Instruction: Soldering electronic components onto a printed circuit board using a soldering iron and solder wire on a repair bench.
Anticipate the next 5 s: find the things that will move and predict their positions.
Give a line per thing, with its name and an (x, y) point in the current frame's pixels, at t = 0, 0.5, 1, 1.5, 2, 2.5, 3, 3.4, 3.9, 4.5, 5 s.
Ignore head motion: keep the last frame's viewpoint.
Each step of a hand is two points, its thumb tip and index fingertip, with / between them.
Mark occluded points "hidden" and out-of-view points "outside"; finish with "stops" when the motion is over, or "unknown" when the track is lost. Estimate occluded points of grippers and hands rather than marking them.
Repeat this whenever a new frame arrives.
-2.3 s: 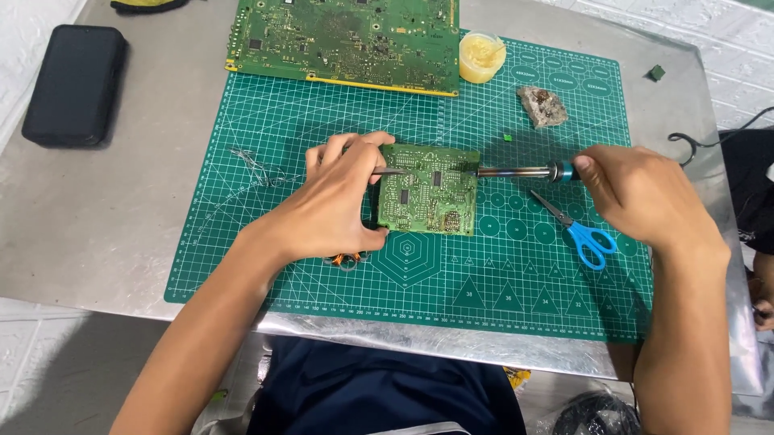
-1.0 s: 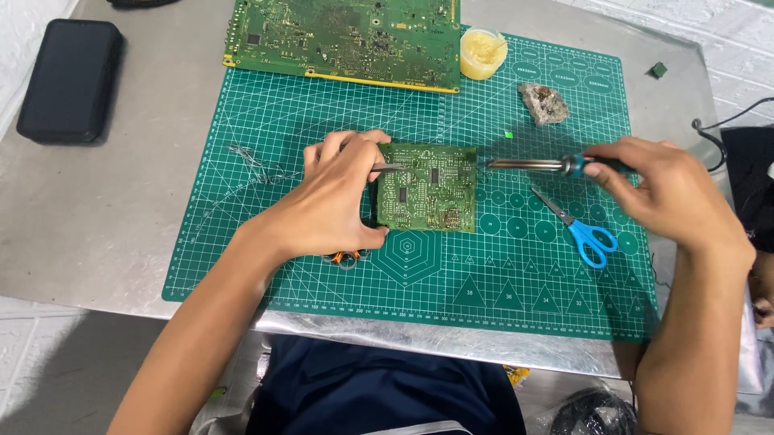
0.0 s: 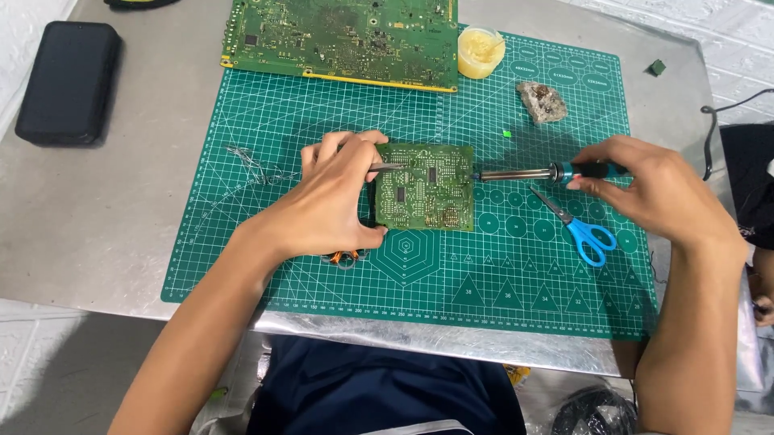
teal soldering iron: (566, 173) (566, 171) (589, 146) (566, 179) (563, 174) (567, 165) (642, 128) (632, 123) (627, 124) (635, 129) (643, 132)
right hand: (576, 189)/(578, 165) (576, 187)/(577, 157) (596, 170)/(604, 137) (579, 193)/(568, 187) (573, 188)/(571, 171) (581, 184)/(591, 151) (624, 142)/(656, 126) (644, 136)/(644, 119) (634, 134)/(639, 112) (642, 142)/(648, 118) (646, 145)/(654, 121)

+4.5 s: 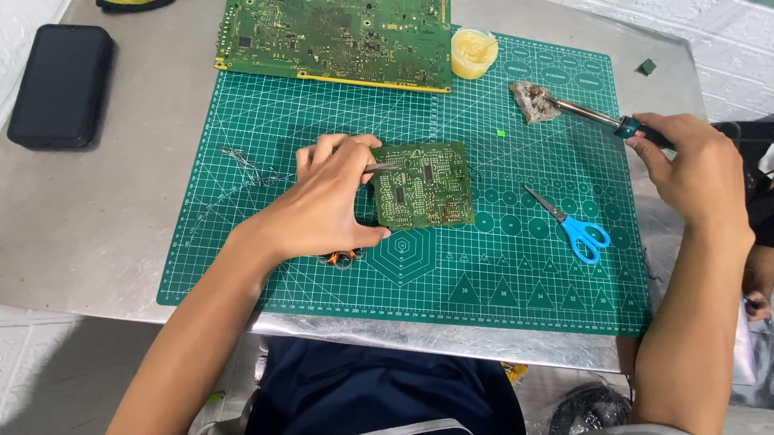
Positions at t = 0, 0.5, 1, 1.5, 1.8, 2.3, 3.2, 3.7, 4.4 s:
teal soldering iron: (628, 127) (635, 130) (617, 134) (617, 131) (620, 129) (623, 128) (625, 119) (624, 120) (744, 73)
small green circuit board: (421, 185) (420, 185) (429, 189) (431, 189) (432, 190) (437, 192) stops
metal tweezers: (374, 168) (373, 168) (376, 170) (373, 165) (373, 166) (375, 165) (367, 159) stops
left hand: (386, 240)/(375, 172) (384, 239)/(372, 178) (393, 244)/(384, 155) (404, 226)/(386, 157) (403, 226)/(382, 161) (407, 226)/(381, 175) (397, 203)/(371, 164) stops
right hand: (634, 140)/(639, 116) (638, 143)/(646, 120) (621, 148)/(624, 127) (618, 148)/(624, 119) (621, 146)/(627, 117) (627, 142)/(620, 118) (621, 138)/(627, 104) (631, 135)/(654, 92) (737, 94)/(701, 82)

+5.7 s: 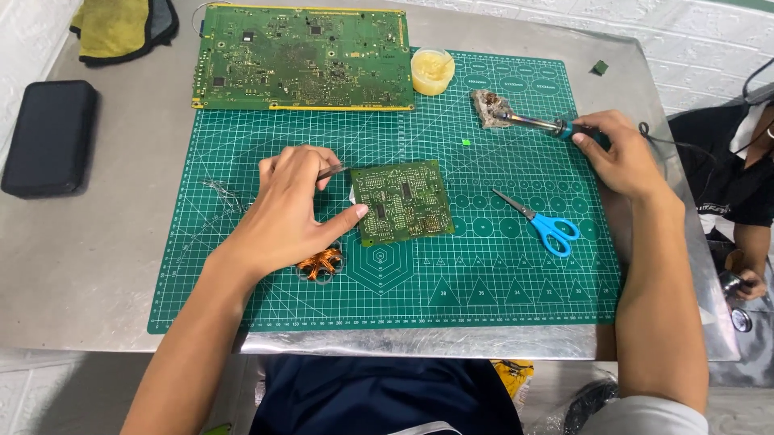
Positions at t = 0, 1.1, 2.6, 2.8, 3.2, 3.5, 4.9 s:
small green circuit board: (400, 202) (410, 226) stops
metal tweezers: (327, 173) (326, 169) (286, 135) (295, 139) (315, 148) (329, 155) (329, 155)
thin solder wire: (223, 196) (223, 196) (223, 196) (223, 196) hidden hidden (399, 181)
left hand: (359, 211)/(338, 178) (322, 174)/(318, 190) (317, 144)/(308, 163) (377, 192)/(349, 182) (306, 124)/(302, 148) (283, 150)/(286, 151) (371, 197)/(378, 180)
right hand: (577, 138)/(574, 123) (562, 140)/(569, 109) (523, 224)/(523, 219) (568, 161)/(566, 188) (608, 126)/(590, 162) (618, 117)/(591, 155) (427, 180)/(426, 175)

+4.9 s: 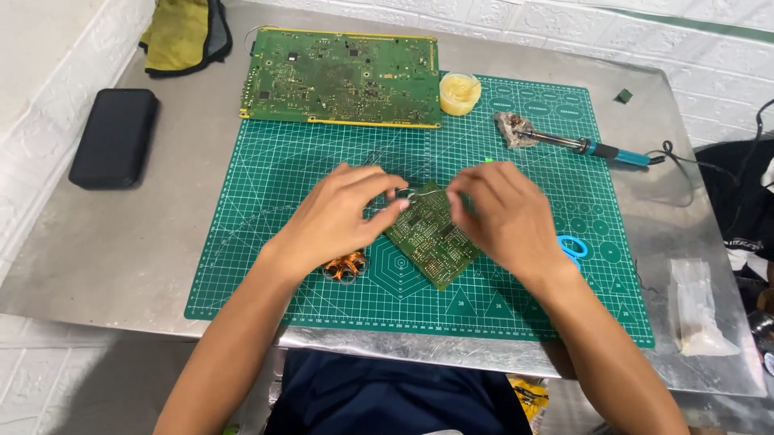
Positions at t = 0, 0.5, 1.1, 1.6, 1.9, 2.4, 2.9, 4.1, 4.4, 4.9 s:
teal soldering iron: (590, 147) (590, 147) (590, 147) (590, 147) (590, 147) (590, 147) (590, 147) (538, 183) (519, 193) (495, 199)
thin solder wire: (426, 192) (429, 199) (431, 181) (424, 179) (427, 195) (430, 184) (394, 154) (377, 211) (378, 213) (383, 219)
left hand: (400, 205)/(407, 190) (414, 202)/(420, 202) (397, 183)/(410, 188) (392, 184)/(405, 186) (415, 199)/(429, 198) (398, 200)/(414, 200) (380, 171)/(391, 158) (364, 210)/(369, 216) (363, 215)/(367, 212) (372, 222)/(377, 216)
right hand: (453, 192)/(452, 188) (441, 202)/(437, 201) (477, 183)/(475, 178) (466, 177)/(464, 182) (443, 198)/(438, 194) (462, 181)/(461, 193) (629, 129)/(618, 128) (582, 141)/(558, 169) (562, 148)/(541, 179) (538, 158)/(516, 185)

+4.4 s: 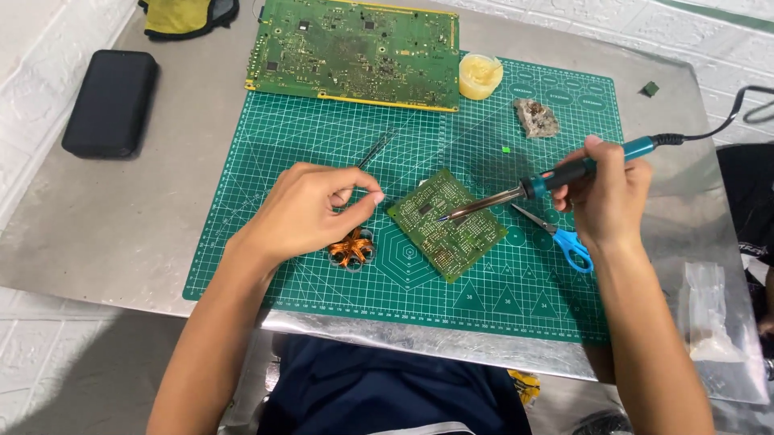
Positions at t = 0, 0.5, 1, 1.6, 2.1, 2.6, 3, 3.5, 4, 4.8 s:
teal soldering iron: (537, 186) (510, 190) (505, 191) (504, 192) (503, 191) (516, 187) (508, 191) (505, 192) (512, 189) (529, 184)
thin solder wire: (389, 199) (396, 206) (397, 207) (397, 209) (397, 209) (388, 193) (397, 207) (396, 206) (383, 181) (267, 175)
left hand: (374, 200)/(379, 198) (384, 208)/(389, 202) (385, 210)/(390, 202) (385, 211)/(390, 208) (386, 213)/(388, 208) (375, 195)/(377, 196) (383, 208)/(387, 207) (382, 207)/(386, 207) (372, 182)/(376, 188) (380, 257)/(344, 232)
right hand: (589, 141)/(563, 172) (563, 150)/(536, 177) (559, 153)/(532, 177) (557, 152)/(531, 178) (558, 152)/(532, 179) (570, 151)/(543, 178) (564, 152)/(537, 178) (559, 152)/(534, 177) (570, 152)/(541, 176) (589, 145)/(559, 171)

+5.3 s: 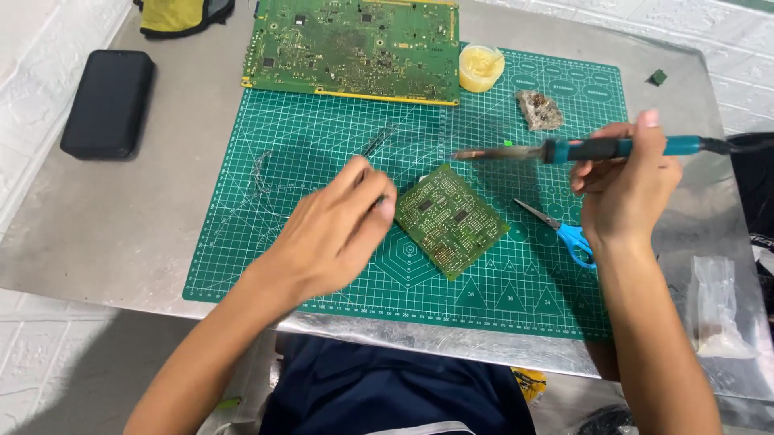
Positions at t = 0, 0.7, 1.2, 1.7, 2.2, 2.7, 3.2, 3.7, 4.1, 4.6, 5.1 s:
teal soldering iron: (559, 151) (560, 116) (558, 119) (566, 114) (553, 124) (554, 122) (584, 122) (543, 171) (535, 181) stops
copper-wound motor stator: hidden hidden hidden hidden hidden hidden (410, 193) (392, 214) (402, 225) hidden hidden
left hand: (388, 201)/(387, 213) (510, 166)/(495, 173) (522, 177)/(520, 169) (488, 168)/(485, 168) (500, 181)/(493, 187) (501, 180)/(500, 184) (423, 180)/(420, 181) (418, 207)/(420, 212) (429, 208)/(428, 218) (431, 208)/(425, 215) (432, 207)/(427, 211)
right hand: (650, 115)/(590, 143) (534, 187)/(603, 154) (532, 182)/(599, 159) (543, 172)/(606, 155) (524, 183)/(588, 163) (524, 182)/(586, 162) (658, 128)/(639, 114) (617, 130)/(574, 148) (604, 136)/(566, 155) stops

